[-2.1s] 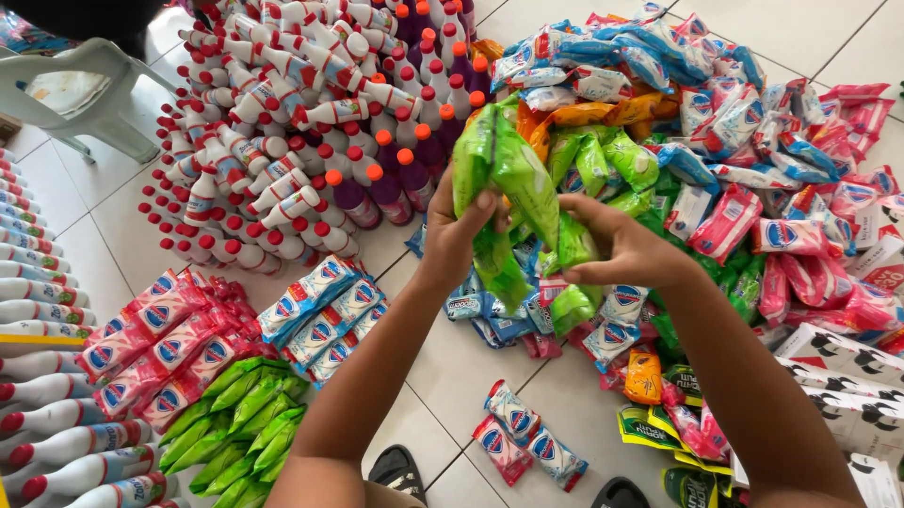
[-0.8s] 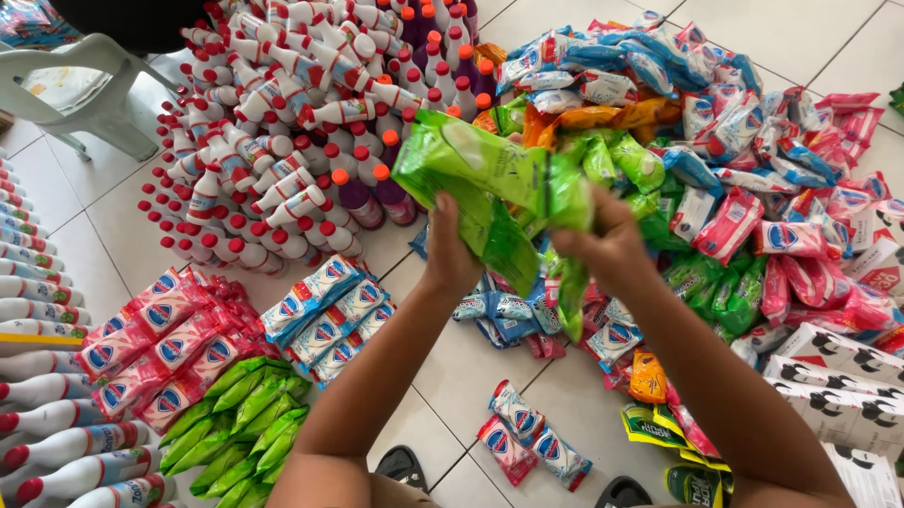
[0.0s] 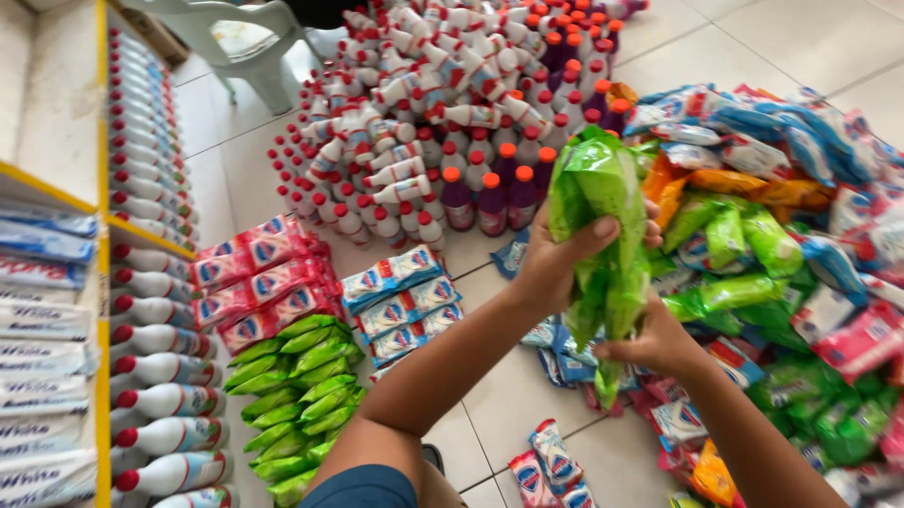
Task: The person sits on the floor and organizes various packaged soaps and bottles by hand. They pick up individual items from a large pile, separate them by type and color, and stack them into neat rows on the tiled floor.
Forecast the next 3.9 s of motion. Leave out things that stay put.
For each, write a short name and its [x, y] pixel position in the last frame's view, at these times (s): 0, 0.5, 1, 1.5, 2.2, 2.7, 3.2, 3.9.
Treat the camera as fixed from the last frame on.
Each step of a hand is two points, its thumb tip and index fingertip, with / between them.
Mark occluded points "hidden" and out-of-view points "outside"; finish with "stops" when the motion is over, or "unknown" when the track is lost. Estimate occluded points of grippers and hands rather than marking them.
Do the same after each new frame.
light green soap packet strip: [603, 240] [560, 218] [584, 250] [656, 285] [656, 303] [669, 311] [616, 319] [442, 404]
left hand: [611, 222]/[627, 195] [528, 176]/[568, 154] [562, 217]/[550, 163] [650, 311]/[643, 257] [662, 336]/[651, 279] [645, 354]/[654, 286] [526, 297]/[569, 333] [392, 429]/[397, 422]
right hand: [597, 350]/[595, 299] [595, 398]/[577, 386] [700, 314]/[697, 294] [680, 285]/[679, 251] [622, 321]/[679, 272] [641, 324]/[690, 284] [670, 287]/[691, 260] [485, 369]/[483, 365]

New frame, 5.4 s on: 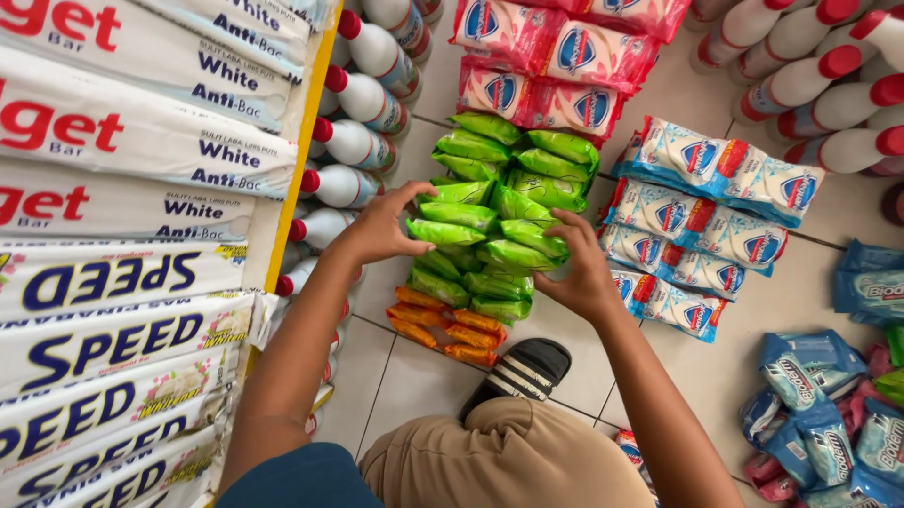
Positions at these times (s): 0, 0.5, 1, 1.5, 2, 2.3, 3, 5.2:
left hand: [431, 250]/[435, 195] [429, 244]/[438, 173] [454, 243]/[470, 188] [480, 254]/[483, 189] outside outside outside outside
right hand: [534, 272]/[550, 233] [536, 266]/[549, 213] [518, 263]/[527, 229] [575, 307]/[600, 270] outside outside outside unknown

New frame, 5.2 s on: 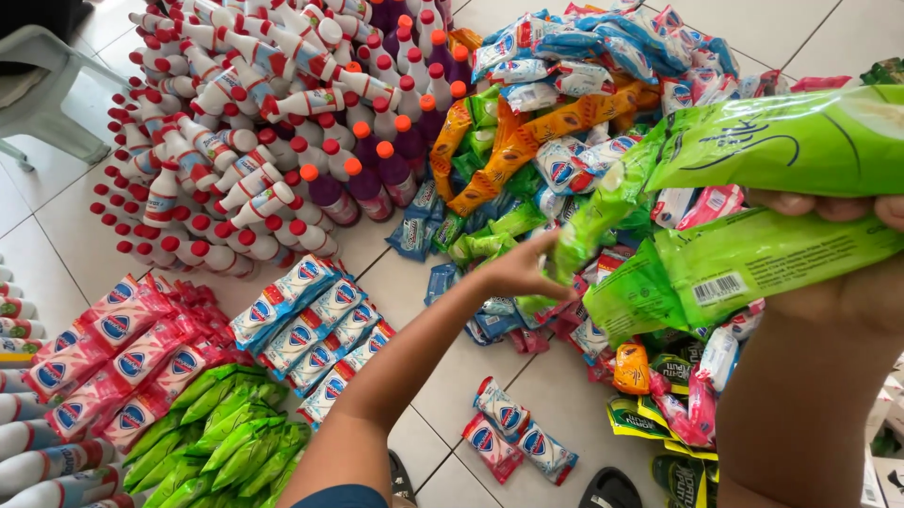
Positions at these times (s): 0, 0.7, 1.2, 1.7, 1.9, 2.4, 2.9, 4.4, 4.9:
light green soap packet strip: [706, 190] [758, 202] [603, 169] [433, 155] [413, 163] [377, 170] [504, 233] [593, 227] [586, 237]
left hand: [569, 297]/[582, 241] [570, 279]/[572, 248] [441, 122]/[443, 61] [307, 87]/[347, 49] [278, 87]/[325, 53] [220, 96]/[251, 65] [393, 140]/[391, 97] [575, 252]/[579, 185] [578, 254]/[576, 185]

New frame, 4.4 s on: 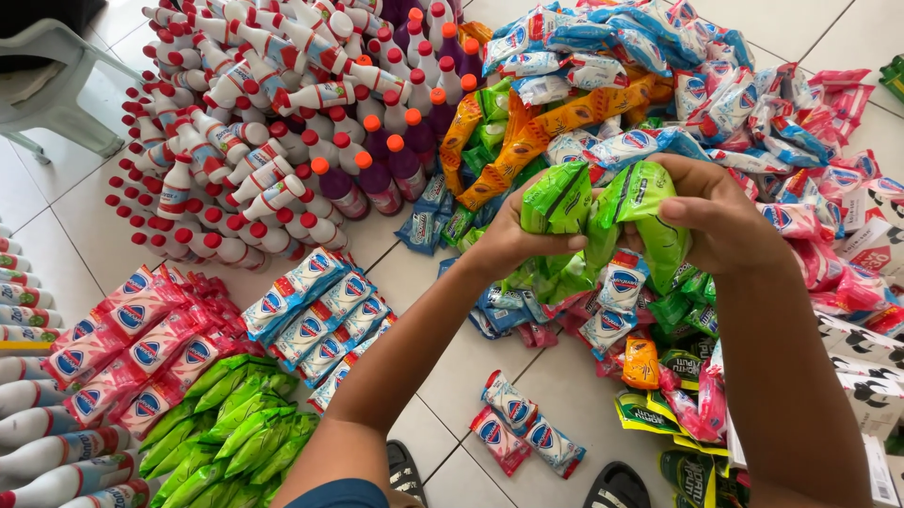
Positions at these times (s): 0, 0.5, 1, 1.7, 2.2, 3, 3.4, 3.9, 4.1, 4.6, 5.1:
light green soap packet strip: [600, 223] [592, 232] [535, 301] [444, 398] [334, 428] [268, 498] [267, 490] [262, 475] [267, 472] [265, 475] [259, 495]
left hand: [579, 248]/[584, 180] [582, 250]/[580, 180] [525, 318]/[543, 248] [414, 392]/[434, 353] [302, 452]/[292, 421] outside outside outside [230, 498]/[199, 499] outside outside
right hand: [669, 197]/[631, 174] [660, 267]/[625, 198] [579, 373]/[486, 213] [410, 428]/[355, 356] [319, 438]/[308, 385] outside/[252, 464] [296, 479]/[245, 453] [300, 478]/[253, 449] [304, 477]/[256, 452] [309, 481]/[263, 451] [305, 490]/[277, 455]

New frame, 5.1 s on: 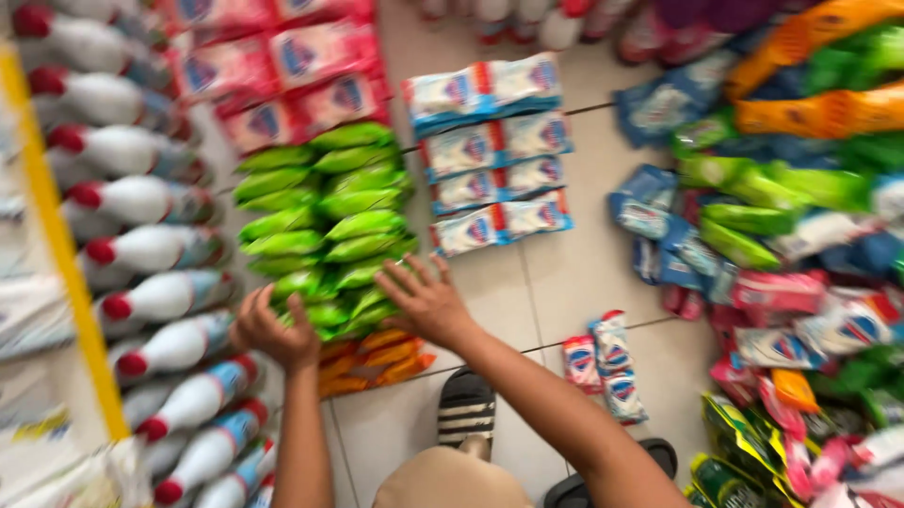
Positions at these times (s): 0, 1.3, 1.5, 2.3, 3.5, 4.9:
light green soap packet strip: [332, 286] [341, 259] stops
orange soap packet strip: [833, 113] [833, 113] outside outside outside outside
left hand: [295, 296]/[270, 289] [831, 185]/[862, 118] [854, 174]/[856, 148] outside [890, 374]/outside [787, 275]/[812, 228]
right hand: [386, 320]/[381, 272] [901, 155]/outside outside outside outside [782, 343]/[781, 285]

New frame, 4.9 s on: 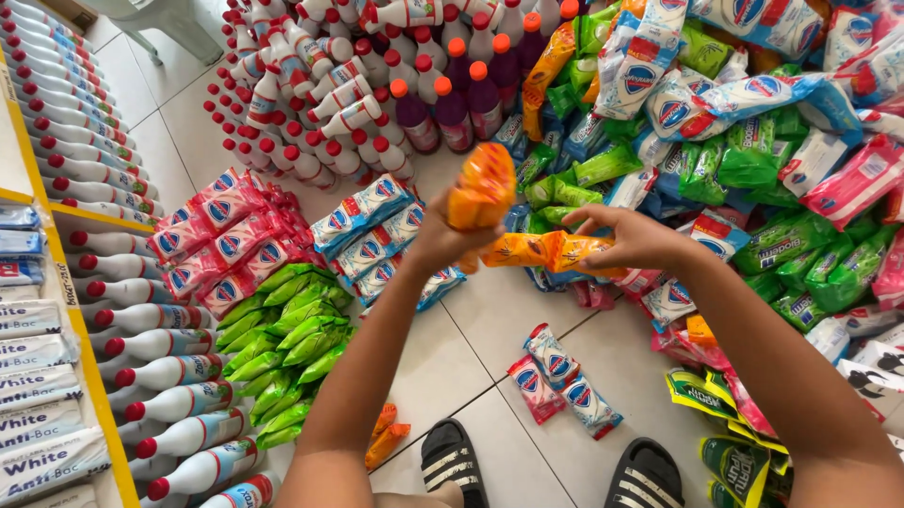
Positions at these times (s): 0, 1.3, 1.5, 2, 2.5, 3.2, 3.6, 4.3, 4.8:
orange soap packet strip: [501, 219] [299, 489] outside [367, 501] [373, 501] [384, 474] stops
light green soap packet strip: [572, 186] [572, 186] [572, 186] [572, 186] [572, 186] [572, 186] [572, 186] [561, 185] [586, 174]
left hand: [500, 229]/[492, 194] [303, 486]/[360, 444] outside/[327, 501] outside outside [400, 353]/[388, 343] [573, 237]/[545, 201] [563, 240]/[536, 225] [591, 240]/[564, 206]
right hand: [583, 268]/[564, 228] [333, 497]/[293, 461] outside/[315, 498] [388, 475]/[396, 451] [407, 482]/[397, 449] [518, 273]/[509, 269] [591, 218]/[579, 197] [555, 199]/[584, 191] [604, 153]/[598, 159]

